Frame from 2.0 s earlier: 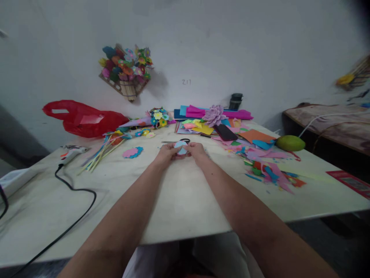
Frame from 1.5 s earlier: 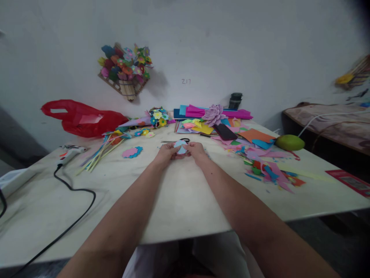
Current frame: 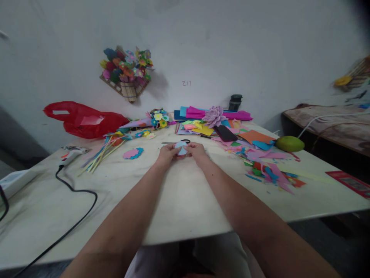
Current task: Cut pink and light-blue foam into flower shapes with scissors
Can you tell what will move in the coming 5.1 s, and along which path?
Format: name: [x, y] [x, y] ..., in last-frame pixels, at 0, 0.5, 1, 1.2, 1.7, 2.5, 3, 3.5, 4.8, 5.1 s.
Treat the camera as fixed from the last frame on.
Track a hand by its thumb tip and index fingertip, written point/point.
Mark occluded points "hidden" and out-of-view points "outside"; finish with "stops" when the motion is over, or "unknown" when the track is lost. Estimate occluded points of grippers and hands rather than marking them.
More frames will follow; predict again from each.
light-blue foam circle: [182, 148] [180, 147] [179, 146] [172, 143] [165, 142] stops
left hand: [184, 148]/[182, 148] [180, 142]/[180, 146] [182, 145]/[177, 147] [174, 143]/[171, 145] [167, 142]/[165, 143] stops

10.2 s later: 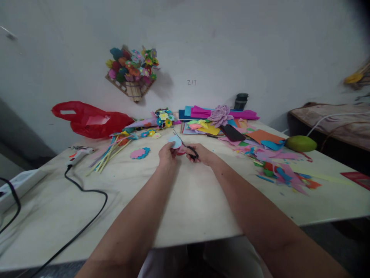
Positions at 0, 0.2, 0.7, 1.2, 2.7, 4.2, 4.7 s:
black-handled scissors: [184, 144] [184, 143] [182, 140] [181, 140] [181, 140] [182, 139] [194, 135]
right hand: [181, 148]/[184, 154] [181, 147]/[184, 153] [179, 142]/[182, 152] [179, 141]/[179, 151] [178, 140]/[179, 151] [176, 145]/[181, 150] [186, 141]/[189, 138]

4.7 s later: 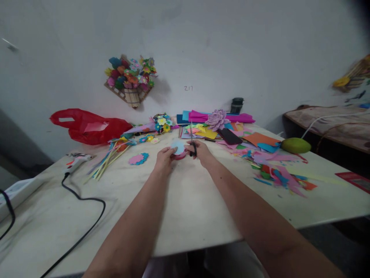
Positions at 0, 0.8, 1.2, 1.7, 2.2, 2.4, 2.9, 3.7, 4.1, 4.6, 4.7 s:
light-blue foam circle: [178, 147] [178, 149] [174, 146] [170, 144] stops
black-handled scissors: [192, 140] [188, 142] [190, 143] [183, 149] [181, 150] stops
left hand: [179, 148]/[175, 149] [180, 150]/[177, 149] [176, 149]/[173, 148] [171, 146]/[168, 145] stops
right hand: [184, 146]/[187, 143] [182, 151]/[184, 145] [183, 151]/[186, 146] [181, 155]/[186, 159] [180, 156]/[186, 162] [180, 156]/[186, 162] [180, 156]/[186, 162] [180, 156]/[183, 161] stops

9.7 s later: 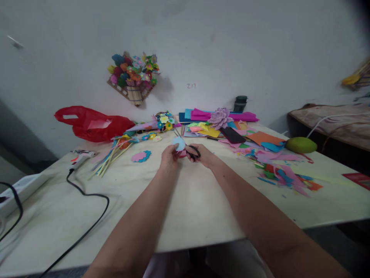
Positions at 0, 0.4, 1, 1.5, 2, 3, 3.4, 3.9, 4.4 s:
black-handled scissors: [184, 143] [184, 142] [183, 142] [183, 142] [185, 142] [191, 139] [191, 141] [182, 145] [180, 145]
left hand: [178, 144]/[174, 145] [178, 145]/[175, 146] [178, 145]/[174, 146] [177, 144]/[173, 146] [176, 145]/[173, 145] [184, 150]/[182, 148] [178, 146]/[175, 146] [174, 144]/[172, 143] [174, 144]/[172, 143]
right hand: [183, 147]/[187, 154] [182, 147]/[187, 154] [178, 148]/[185, 152] [178, 149]/[184, 152] [180, 148]/[184, 150] [187, 148]/[189, 142] [185, 148]/[188, 146] [181, 152]/[183, 156] [178, 152]/[180, 157]

